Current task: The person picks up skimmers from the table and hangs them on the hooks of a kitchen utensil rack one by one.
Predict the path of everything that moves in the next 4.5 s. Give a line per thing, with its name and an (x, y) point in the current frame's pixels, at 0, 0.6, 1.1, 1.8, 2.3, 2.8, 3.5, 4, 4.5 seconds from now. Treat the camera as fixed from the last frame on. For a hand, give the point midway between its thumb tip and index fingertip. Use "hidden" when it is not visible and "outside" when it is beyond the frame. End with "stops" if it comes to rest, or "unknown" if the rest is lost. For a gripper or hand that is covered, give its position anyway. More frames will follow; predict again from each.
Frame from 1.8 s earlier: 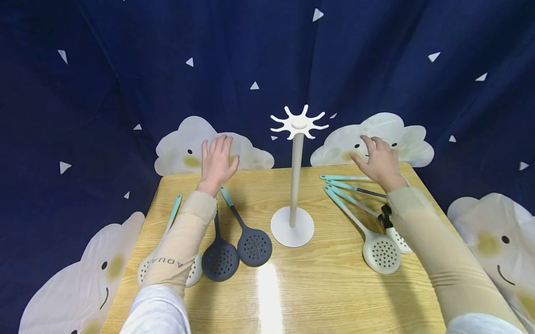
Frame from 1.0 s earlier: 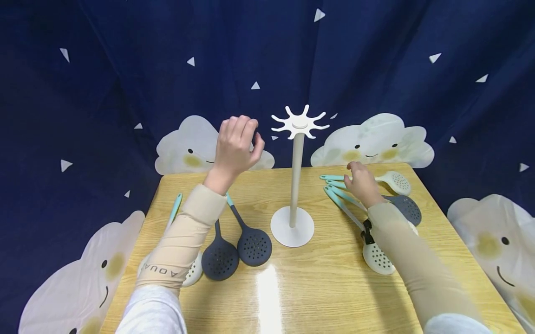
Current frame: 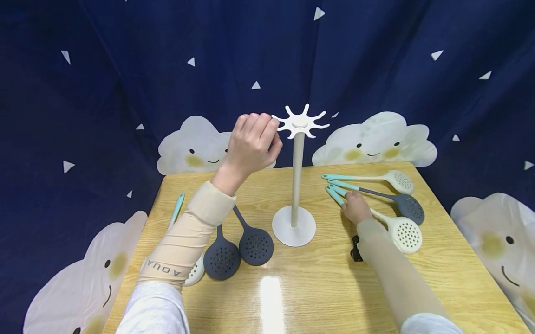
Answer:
white skimmer with teal handle: (343, 204) (360, 222) (359, 222) (359, 220) (347, 207) (339, 188) (344, 168) (344, 159) (342, 161)
right hand: (346, 201) (345, 207) (346, 206) (348, 205) (343, 193) (343, 179) (344, 152) (343, 145) (342, 145)

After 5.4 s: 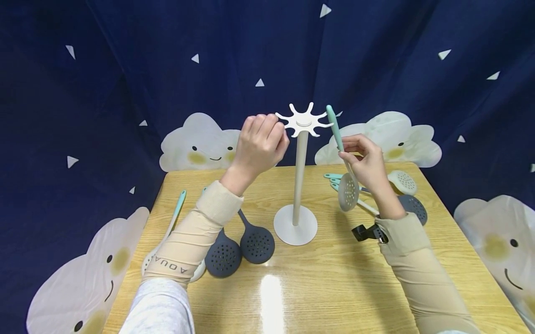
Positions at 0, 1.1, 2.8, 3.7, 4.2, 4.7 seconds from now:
white skimmer with teal handle: (345, 161) (331, 167) (318, 168) stops
right hand: (342, 146) (329, 153) (319, 155) (345, 163) (357, 178) (362, 194)

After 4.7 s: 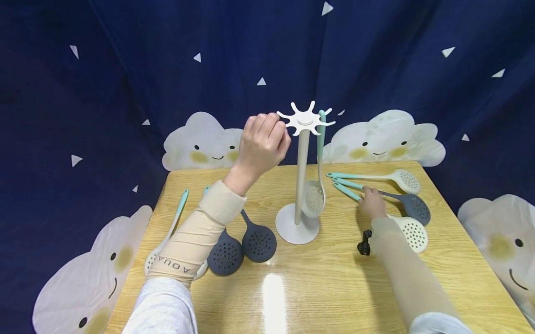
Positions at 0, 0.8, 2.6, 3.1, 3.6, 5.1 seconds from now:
white skimmer with teal handle: (379, 212) (379, 212) (385, 202) (375, 185) (368, 174) (350, 170)
right hand: (364, 193) (363, 201) (369, 193) (367, 178) (366, 165) (352, 162)

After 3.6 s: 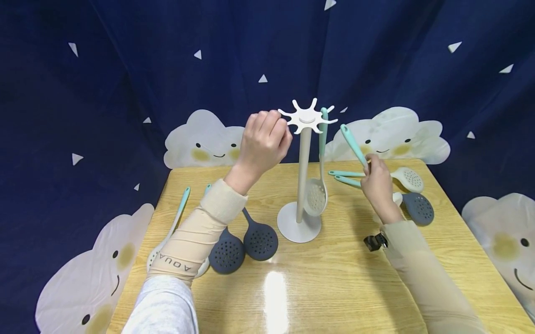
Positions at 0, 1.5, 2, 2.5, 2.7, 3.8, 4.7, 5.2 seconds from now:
white skimmer with teal handle: (371, 173) (354, 170) (350, 170) (347, 171) (345, 171) (330, 172) (326, 173) (326, 172)
right hand: (369, 164) (355, 161) (351, 163) (347, 163) (345, 163) (330, 167) (326, 167) (336, 161)

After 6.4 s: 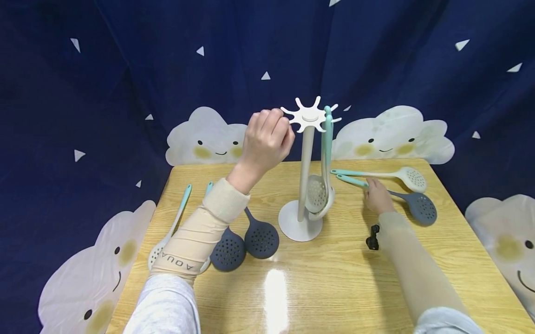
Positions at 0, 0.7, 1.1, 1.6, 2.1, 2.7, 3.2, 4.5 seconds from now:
dark gray skimmer with teal handle: (391, 193) (390, 192) (389, 194) (389, 200) (389, 202) (387, 194) (382, 184) (367, 168)
right hand: (368, 185) (379, 192) (378, 192) (376, 194) (376, 195) (376, 189) (376, 180) (371, 167)

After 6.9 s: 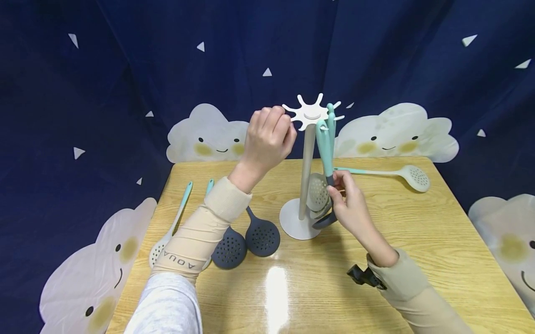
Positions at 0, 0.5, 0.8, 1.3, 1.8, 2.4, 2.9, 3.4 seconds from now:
right hand: (331, 182) (326, 182) (325, 182) (327, 181) (352, 188) (325, 216) (313, 225) (312, 226)

